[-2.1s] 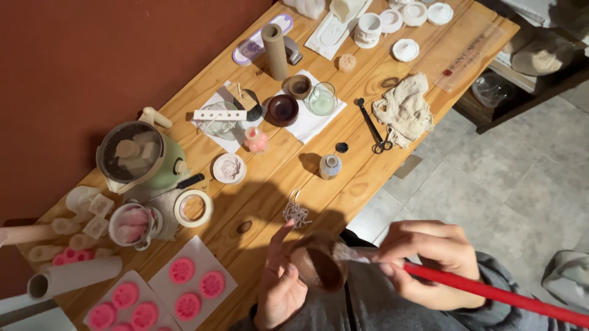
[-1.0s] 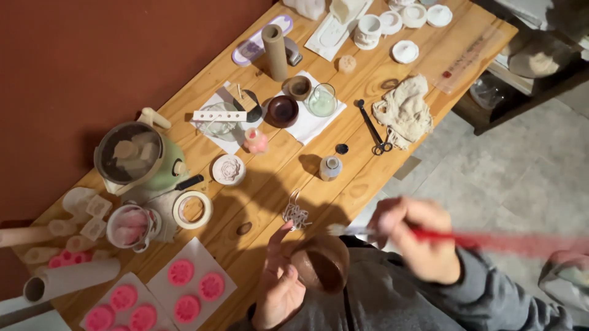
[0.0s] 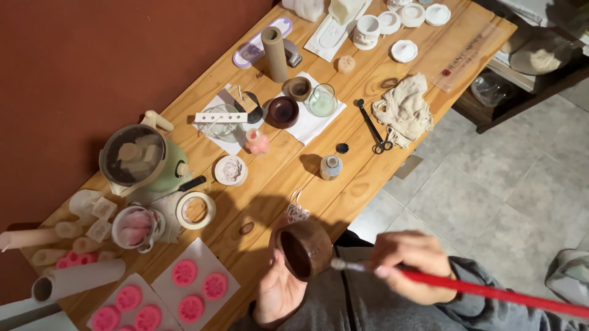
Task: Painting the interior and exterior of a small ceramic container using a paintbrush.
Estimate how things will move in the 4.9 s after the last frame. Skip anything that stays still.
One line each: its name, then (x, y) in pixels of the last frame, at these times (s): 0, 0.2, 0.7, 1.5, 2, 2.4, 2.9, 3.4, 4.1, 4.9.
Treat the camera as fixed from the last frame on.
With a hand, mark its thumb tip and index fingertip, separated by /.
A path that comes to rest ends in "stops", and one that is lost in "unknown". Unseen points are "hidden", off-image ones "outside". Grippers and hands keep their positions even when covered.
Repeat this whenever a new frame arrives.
red-handled paintbrush: (442, 282) (432, 250) (422, 281) (414, 252) (389, 282) (394, 277) (406, 261) (415, 259) (390, 246) (328, 130)
small glossy brown ceramic bowl: (305, 248) (306, 252) (298, 232) (289, 212) (293, 205) (298, 206) (306, 203) (295, 199) (277, 196) (262, 207)
left hand: (278, 254)/(295, 234) (279, 253)/(295, 231) (277, 249)/(290, 225) (227, 223)/(289, 194) (227, 223)/(291, 198) (237, 222)/(293, 203) (272, 227)/(286, 224) (272, 216)/(293, 200) (258, 219)/(270, 207) (248, 224)/(259, 208)
right hand: (377, 264)/(384, 271) (360, 238)/(367, 242) (365, 254)/(364, 252) (348, 224)/(349, 229) (344, 246)/(343, 241) (348, 242)/(346, 235) (358, 223)/(355, 216) (362, 221)/(356, 215) (337, 219)/(333, 215) (313, 131)/(311, 126)

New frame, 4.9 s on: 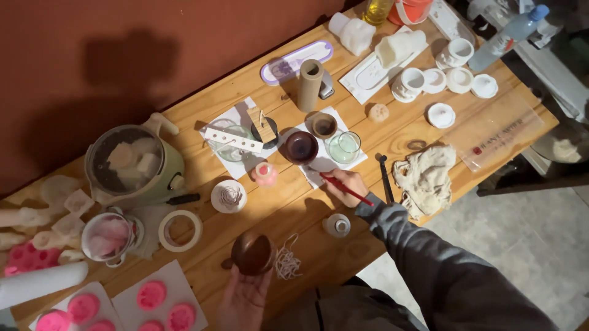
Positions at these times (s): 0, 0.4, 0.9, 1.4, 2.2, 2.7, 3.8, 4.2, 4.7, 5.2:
red-handled paintbrush: (342, 187) (341, 138) (287, 81) (314, 88) outside outside outside outside outside outside
small glossy brown ceramic bowl: (253, 253) (249, 244) (240, 244) (216, 243) outside outside outside outside outside outside
left hand: (233, 270)/(249, 252) (233, 265)/(247, 249) (232, 269)/(246, 251) (213, 259)/(232, 243) outside/(247, 311) outside/(258, 315) outside/(259, 316) (230, 329)/(256, 319) outside/(265, 309) outside/(268, 312)
right hand: (326, 183)/(326, 176) (321, 139)/(319, 131) (286, 102)/(294, 102) (309, 107)/(318, 105) outside outside outside outside outside outside

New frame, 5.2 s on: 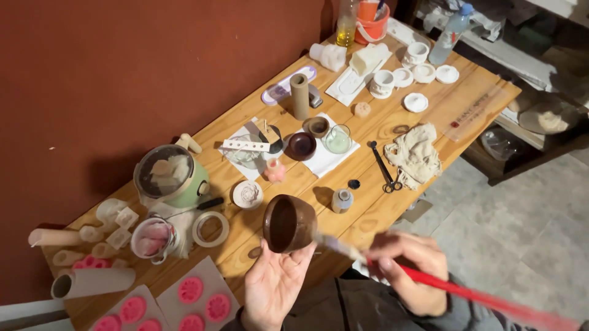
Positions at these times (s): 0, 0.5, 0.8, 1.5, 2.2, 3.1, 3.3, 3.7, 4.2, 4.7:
red-handled paintbrush: (423, 278) (411, 220) (405, 213) (393, 279) (466, 219) (437, 186) (422, 201) (451, 217) (484, 214) (483, 200)
small glossy brown ceramic bowl: (289, 223) (298, 224) (296, 222) (297, 220) (320, 171) (320, 166) stops
small open translucent bottle: (341, 200) (341, 200) (341, 200) (341, 200) (341, 200) (341, 200) (341, 200) (345, 202) (341, 196) (333, 213)
left hand: (268, 242)/(287, 214) (273, 241)/(295, 212) (272, 240)/(293, 212) (278, 240)/(280, 241) (314, 182)/(314, 182) (294, 215)/(301, 219) (340, 222)/(323, 207) (344, 211)/(339, 183) (342, 205)/(336, 177) (341, 229)/(332, 189)
right hand: (378, 258)/(366, 254) (394, 209)/(375, 213) (393, 203)/(373, 211) (372, 267)/(365, 263) (452, 208)/(440, 205) (421, 175)/(412, 168) (406, 191)/(400, 179) (434, 213)/(439, 202) (492, 214)/(479, 206) (476, 200)/(464, 196)

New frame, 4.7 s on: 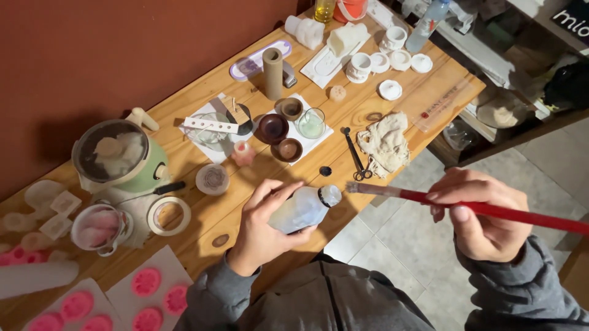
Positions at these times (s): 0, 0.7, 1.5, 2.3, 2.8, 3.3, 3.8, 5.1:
red-handled paintbrush: (460, 205) (438, 227) (439, 191) (392, 215) (395, 216) (417, 197) (427, 178) (432, 150)
small open translucent bottle: (302, 209) (301, 236) (293, 219) (321, 218) (315, 214) (314, 208) (314, 204) (324, 197)
small tan ceramic pot: (291, 109) (291, 109) (291, 109) (291, 109) (291, 109) (291, 109) (291, 109) (314, 117)
left hand: (309, 225)/(303, 184) (307, 261)/(312, 217) (303, 235)/(299, 194) (336, 241)/(324, 198) (329, 242)/(319, 198) (325, 225)/(317, 191) (317, 222)/(317, 196) (324, 137)/(313, 94)
right hand: (453, 205)/(441, 200) (398, 234)/(386, 232) (441, 184)/(420, 186) (399, 223)/(394, 206) (401, 226)/(398, 215) (434, 193)/(416, 189) (441, 176)/(427, 173) (438, 154)/(424, 142)

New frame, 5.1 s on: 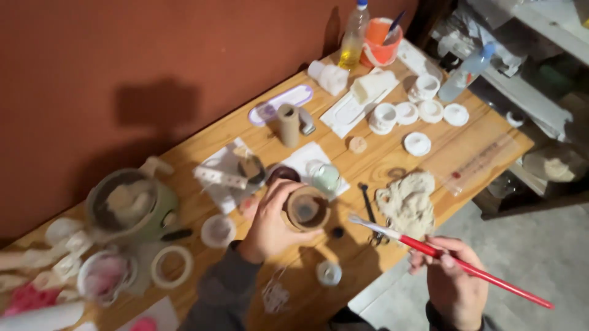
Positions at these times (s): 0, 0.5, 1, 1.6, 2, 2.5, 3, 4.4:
red-handled paintbrush: (437, 255) outside outside outside outside (354, 299) (338, 267) outside
small tan ceramic pot: (306, 209) outside outside outside outside (258, 320) (255, 320) outside
left hand: (317, 229)/(305, 185) outside/(258, 316) outside outside outside/(212, 295) outside/(261, 293) outside/(249, 287) outside
right hand: (443, 262)/(429, 244) outside outside outside outside (339, 297)/(337, 291) (329, 272)/(337, 269) outside

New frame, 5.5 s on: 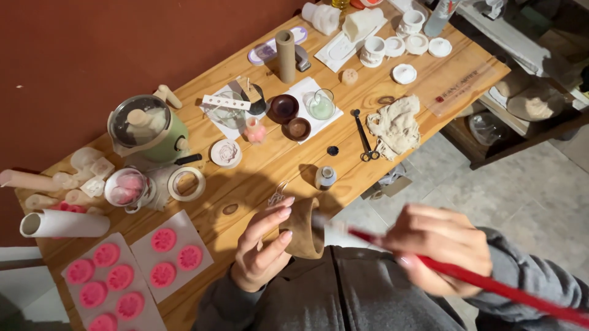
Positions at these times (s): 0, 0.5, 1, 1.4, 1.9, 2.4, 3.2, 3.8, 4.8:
red-handled paintbrush: (428, 262) (434, 251) (379, 281) (373, 286) (373, 285) (380, 284) (400, 272) (426, 284) (388, 298)
small tan ceramic pot: (302, 228) (299, 231) (304, 243) (300, 247) (305, 241) (306, 234) (302, 231) (310, 221) (311, 210)
left hand: (294, 231)/(287, 234) (306, 242)/(276, 223) (294, 280)/(298, 207) (296, 260)/(318, 231) (282, 268)/(299, 211) (294, 270)/(299, 205) (306, 264)/(287, 206) (296, 236)/(305, 224) (299, 227)/(308, 216)
right hand: (390, 255)/(381, 254) (402, 245)/(393, 250) (377, 291)/(365, 284) (375, 303)/(364, 285) (377, 303)/(377, 297) (384, 297)/(384, 293) (403, 290)/(398, 286) (420, 288)/(405, 280) (395, 305)/(395, 307)

